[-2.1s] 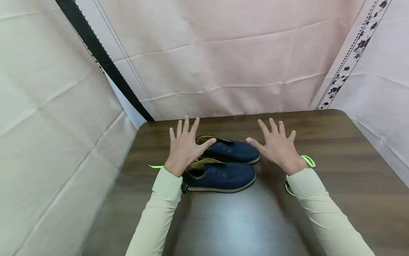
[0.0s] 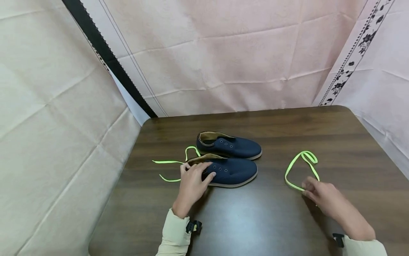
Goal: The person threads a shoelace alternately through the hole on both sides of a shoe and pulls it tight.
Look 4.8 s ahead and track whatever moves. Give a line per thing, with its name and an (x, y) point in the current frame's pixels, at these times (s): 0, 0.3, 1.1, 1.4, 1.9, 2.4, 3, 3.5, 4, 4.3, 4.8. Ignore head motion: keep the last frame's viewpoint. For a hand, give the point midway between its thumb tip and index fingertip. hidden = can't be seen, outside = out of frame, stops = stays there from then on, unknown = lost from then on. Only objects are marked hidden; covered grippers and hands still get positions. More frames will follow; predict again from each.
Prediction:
navy blue shoe: (221, 172) (222, 172) (223, 172) (223, 172) (226, 172) (232, 173) (237, 174) stops
neon green shoelace: (307, 156) (308, 156) (296, 165) (295, 169) (291, 171) (291, 170) (291, 169) (289, 168) stops
left hand: (213, 168) (213, 168) (220, 169) (222, 169) (227, 168) (232, 168) (238, 171) (240, 171) (241, 173) (241, 173) (243, 171)
right hand: (302, 190) (294, 195) (274, 185) (265, 179) (254, 174) (246, 178) (243, 185) (244, 186) (245, 185) (243, 183) (243, 181)

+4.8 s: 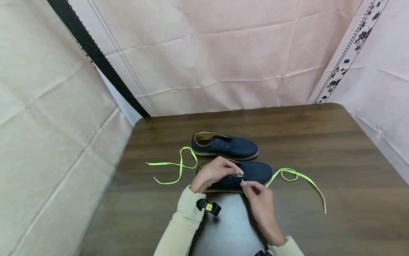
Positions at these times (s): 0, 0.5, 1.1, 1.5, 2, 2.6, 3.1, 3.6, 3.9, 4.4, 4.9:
neon green shoelace: (288, 172) (287, 172) (284, 174) (279, 180) (280, 191) (258, 205) (254, 193) stops
left hand: (240, 172) (241, 175) (236, 158) (236, 150) (239, 138) (239, 131) (238, 135) (236, 126) (237, 130) (236, 162) (236, 162)
right hand: (241, 183) (241, 181) (245, 173) (241, 174) (239, 179) (239, 177) (238, 160) (238, 146) (240, 143) (249, 151) (246, 164)

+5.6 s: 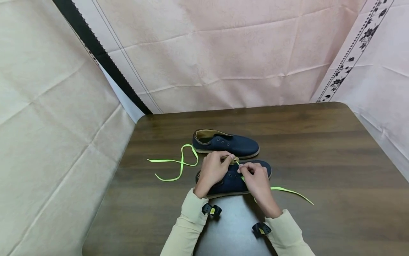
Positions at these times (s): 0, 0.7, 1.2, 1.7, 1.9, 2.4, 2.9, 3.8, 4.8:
neon green shoelace: (244, 181) (270, 189) (271, 189) (251, 188) (251, 188) (250, 188) (249, 188) (245, 189) (246, 184)
left hand: (233, 156) (231, 153) (235, 159) (232, 146) (232, 142) (234, 132) (234, 127) (231, 166) (234, 161)
right hand: (239, 169) (234, 167) (236, 166) (241, 162) (240, 159) (239, 152) (236, 151) (243, 135) (245, 122)

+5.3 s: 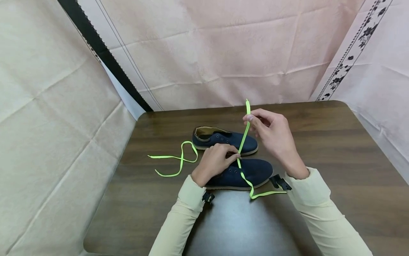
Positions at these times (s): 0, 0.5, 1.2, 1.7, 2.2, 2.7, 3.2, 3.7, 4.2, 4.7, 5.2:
neon green shoelace: (243, 177) (243, 176) (240, 165) (241, 169) (241, 165) stops
left hand: (239, 156) (240, 153) (237, 146) (238, 143) (237, 144) (232, 146) (232, 165) (233, 167) (231, 165) (232, 170) (225, 160)
right hand: (243, 118) (247, 141) (241, 185) (243, 197) (245, 197) (245, 182) (240, 180) (239, 180) stops

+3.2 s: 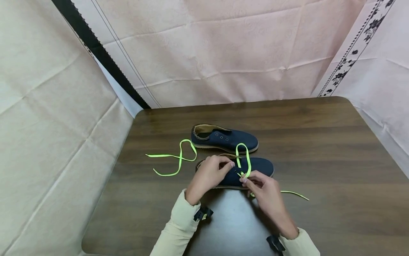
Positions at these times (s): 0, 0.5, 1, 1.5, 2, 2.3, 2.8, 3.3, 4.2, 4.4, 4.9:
left hand: (233, 165) (233, 167) (231, 165) (232, 170) (225, 159) (221, 155) (216, 149) (213, 142) (212, 133) stops
right hand: (240, 180) (239, 180) (236, 178) (235, 178) (236, 179) (236, 180) (235, 172) (238, 163) (237, 160) (237, 161) (237, 165)

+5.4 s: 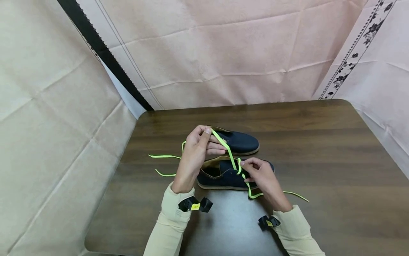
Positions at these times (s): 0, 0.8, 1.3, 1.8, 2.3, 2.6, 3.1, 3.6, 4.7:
neon green shoelace: (240, 168) (240, 169) (240, 170) (239, 171) (238, 172) (238, 172) (238, 171) (236, 167) (231, 162)
left hand: (212, 130) (229, 139) (224, 152) (225, 154) (225, 153) (225, 153) (225, 153) (224, 153) (218, 146)
right hand: (239, 164) (236, 151) (240, 164) (236, 167) (233, 167) (233, 165) stops

